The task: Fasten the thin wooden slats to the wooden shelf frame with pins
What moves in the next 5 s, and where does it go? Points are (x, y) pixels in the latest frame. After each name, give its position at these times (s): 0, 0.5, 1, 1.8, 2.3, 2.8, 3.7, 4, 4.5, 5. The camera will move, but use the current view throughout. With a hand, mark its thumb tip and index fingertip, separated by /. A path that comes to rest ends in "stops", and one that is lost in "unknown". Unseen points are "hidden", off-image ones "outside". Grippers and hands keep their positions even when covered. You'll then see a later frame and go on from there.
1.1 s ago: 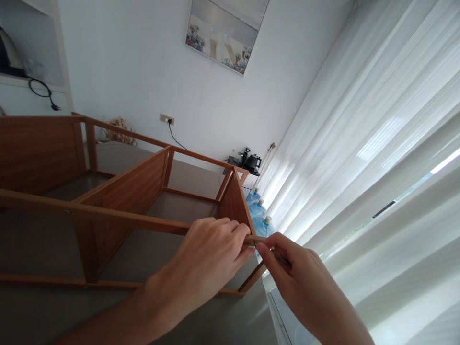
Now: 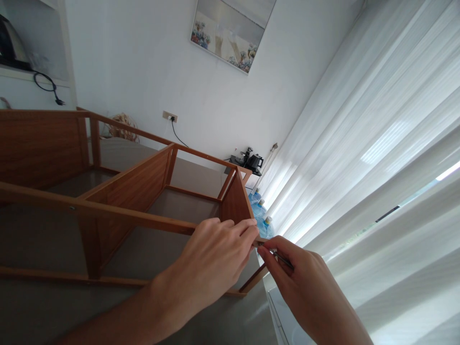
left hand: (249, 243)/(255, 234) (254, 247)/(264, 240) (253, 247)/(256, 241) (253, 245)/(257, 242) (252, 247)/(263, 237) (252, 245)/(250, 247) (253, 247)/(255, 246) (257, 249)/(263, 243) (260, 254)/(258, 252) (262, 251)/(259, 251)
right hand: (260, 249)/(261, 264) (261, 248)/(260, 263) (261, 249)/(258, 261) (260, 250)/(260, 264) (263, 249)/(258, 259) (262, 248)/(258, 258) (262, 250)/(259, 259) (263, 248)/(260, 259) (283, 249)/(272, 246) (287, 257)/(276, 243)

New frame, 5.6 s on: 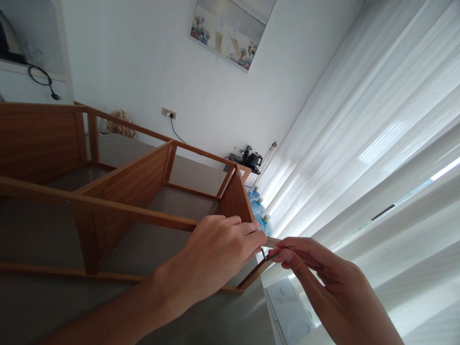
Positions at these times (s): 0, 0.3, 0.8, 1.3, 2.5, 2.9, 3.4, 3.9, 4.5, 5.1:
left hand: (258, 248)/(251, 251) (256, 253)/(255, 249) (267, 269)/(257, 249) (269, 266)/(252, 241) (268, 267)/(251, 240) (269, 265)/(253, 239) (267, 264)/(252, 241) (270, 264)/(252, 242) (269, 260)/(257, 234) (266, 261)/(256, 232)
right hand: (282, 253)/(274, 247) (281, 251)/(274, 249) (280, 248)/(273, 250) (281, 246)/(274, 247) (278, 265)/(267, 267) (283, 260)/(272, 261) (281, 257)/(270, 253) (280, 256)/(275, 263) (282, 250)/(275, 254) (265, 265)/(261, 278)

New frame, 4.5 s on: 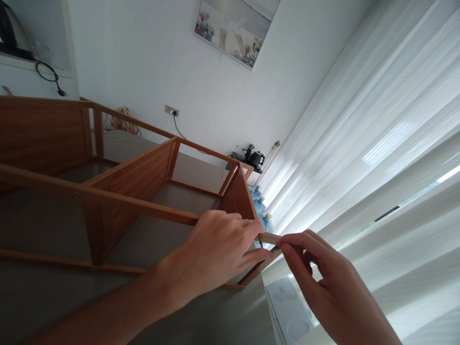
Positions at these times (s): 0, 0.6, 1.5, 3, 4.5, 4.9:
right hand: (284, 246)/(277, 250) (267, 260)/(263, 273) (283, 261)/(267, 252) (284, 247)/(276, 239) (283, 247)/(276, 244) (283, 247)/(275, 243)

